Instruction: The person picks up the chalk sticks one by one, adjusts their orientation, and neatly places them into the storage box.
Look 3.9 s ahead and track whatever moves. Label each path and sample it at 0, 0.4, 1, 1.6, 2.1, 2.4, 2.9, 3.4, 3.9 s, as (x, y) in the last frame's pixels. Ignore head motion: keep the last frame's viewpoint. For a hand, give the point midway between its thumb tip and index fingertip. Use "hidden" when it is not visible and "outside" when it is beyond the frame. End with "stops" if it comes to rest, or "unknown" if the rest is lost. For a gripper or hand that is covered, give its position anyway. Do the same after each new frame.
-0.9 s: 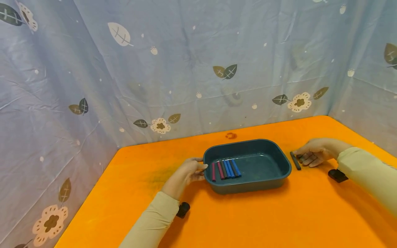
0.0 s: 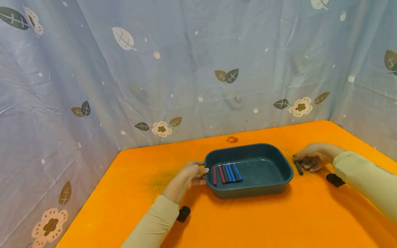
dark green chalk stick: (298, 166) (296, 153) (286, 144) (270, 143) (258, 143) (253, 143) (246, 149) (242, 162) hidden
right hand: (297, 162) (295, 151) (286, 142) (269, 140) (257, 140) (252, 141) (244, 147) (242, 160) unknown

